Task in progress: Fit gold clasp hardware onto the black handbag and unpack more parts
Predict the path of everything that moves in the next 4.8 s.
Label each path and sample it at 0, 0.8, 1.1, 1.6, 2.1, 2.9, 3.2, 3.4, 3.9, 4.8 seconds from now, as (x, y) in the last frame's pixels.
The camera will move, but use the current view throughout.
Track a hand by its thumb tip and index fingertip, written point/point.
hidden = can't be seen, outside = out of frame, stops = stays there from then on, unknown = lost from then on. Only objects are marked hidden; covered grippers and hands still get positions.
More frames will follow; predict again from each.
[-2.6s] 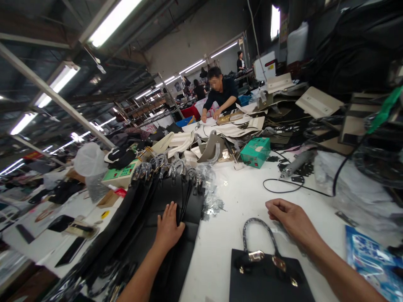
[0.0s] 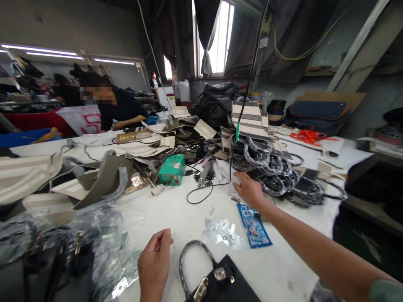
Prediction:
large white tissue wrapping: (226, 171) (225, 177) (224, 176) (219, 179) (243, 207) (225, 208) (206, 205) (197, 207) (177, 217) (184, 221)
bunch of gold clasp parts: hidden hidden hidden hidden (246, 228) (232, 229) (210, 227) (207, 228) hidden hidden
clear plastic bag: hidden hidden hidden hidden (236, 230) (227, 260) (191, 267) (182, 276) (163, 270) (189, 256)
left hand: (171, 231)/(169, 235) (170, 232)/(171, 234) (171, 232)/(173, 234) (171, 231)/(172, 234) (170, 231)/(171, 234) (171, 233)/(172, 234) (170, 233)/(172, 234) (171, 234)/(173, 234) (159, 230)/(161, 224) (179, 240)/(176, 226)
right hand: (236, 183)/(234, 175) (233, 173)/(235, 172) (233, 171)/(232, 171) (230, 177)/(231, 176) (256, 206)/(253, 200) (240, 200)/(232, 195) (222, 194)/(219, 190) (217, 194)/(217, 187) (182, 194)/(188, 198) (186, 210)/(189, 215)

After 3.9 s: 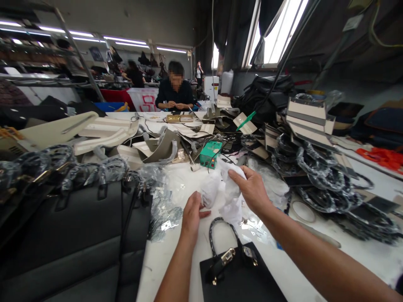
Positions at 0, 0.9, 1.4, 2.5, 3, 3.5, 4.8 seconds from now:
large white tissue wrapping: (224, 186) (224, 192) (232, 179) (223, 194) (229, 177) (225, 176) (230, 154)
bunch of gold clasp parts: hidden hidden (226, 199) hidden (225, 202) (216, 203) (217, 198)
clear plastic bag: (232, 211) (240, 212) (223, 184) stops
left hand: (200, 194)/(198, 192) (212, 209)/(211, 197) (210, 202)/(205, 194) (217, 209)/(222, 196) (218, 212)/(214, 196) (221, 215)/(216, 196) (208, 202)/(207, 198)
right hand: (231, 170)/(233, 176) (222, 187)/(223, 192) (237, 164)/(237, 168) (214, 186)/(219, 187) (228, 165)/(228, 164) (228, 160)/(229, 160) (237, 128)/(238, 128)

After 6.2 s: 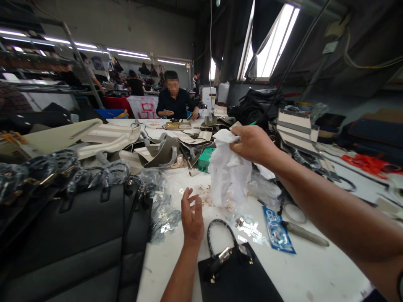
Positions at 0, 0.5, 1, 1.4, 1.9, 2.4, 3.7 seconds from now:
large white tissue wrapping: (229, 169) (223, 182) (185, 193) (159, 195) (141, 199) (138, 202) (146, 200)
clear plastic bag: (222, 189) (222, 189) (222, 189) (222, 189) (222, 189) (213, 203) (239, 223)
left hand: (198, 200)/(189, 189) (231, 220)/(206, 188) (190, 198)/(188, 189) (154, 202)/(158, 188) (145, 197)/(152, 186) (142, 200)/(149, 189) (151, 198)/(158, 188)
right hand: (236, 145)/(235, 145) (220, 168)/(217, 168) (183, 211)/(181, 192) (236, 168)/(232, 163) (234, 198)/(233, 191) (209, 192)/(206, 191) (240, 210)/(244, 208)

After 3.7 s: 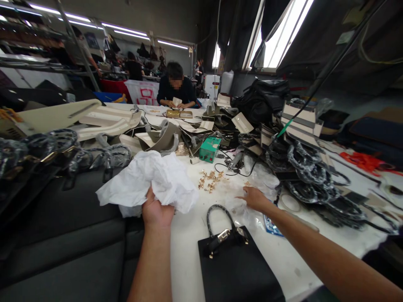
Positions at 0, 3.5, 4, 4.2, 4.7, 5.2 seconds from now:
large white tissue wrapping: (149, 183) (137, 189) (141, 189) (141, 189) (144, 189) (146, 188)
left hand: (154, 181)/(160, 172) (133, 193)/(142, 188) (138, 191)/(144, 187) (139, 191)/(144, 187) (145, 188)/(160, 184) (147, 189)/(163, 181)
right hand: (238, 198)/(242, 196) (229, 198)/(230, 197) (219, 189)/(221, 182) (218, 179)/(220, 172) (238, 203)/(233, 199) (240, 203)/(235, 195)

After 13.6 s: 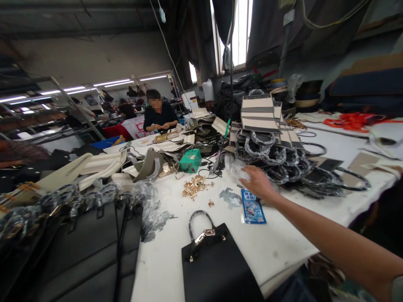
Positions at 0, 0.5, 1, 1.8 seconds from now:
small white tissue packet: (239, 173) (239, 173) (244, 169) (203, 206)
right hand: (241, 180)/(241, 173) (244, 179)/(243, 174) (247, 168)/(248, 164) (200, 207)/(204, 204)

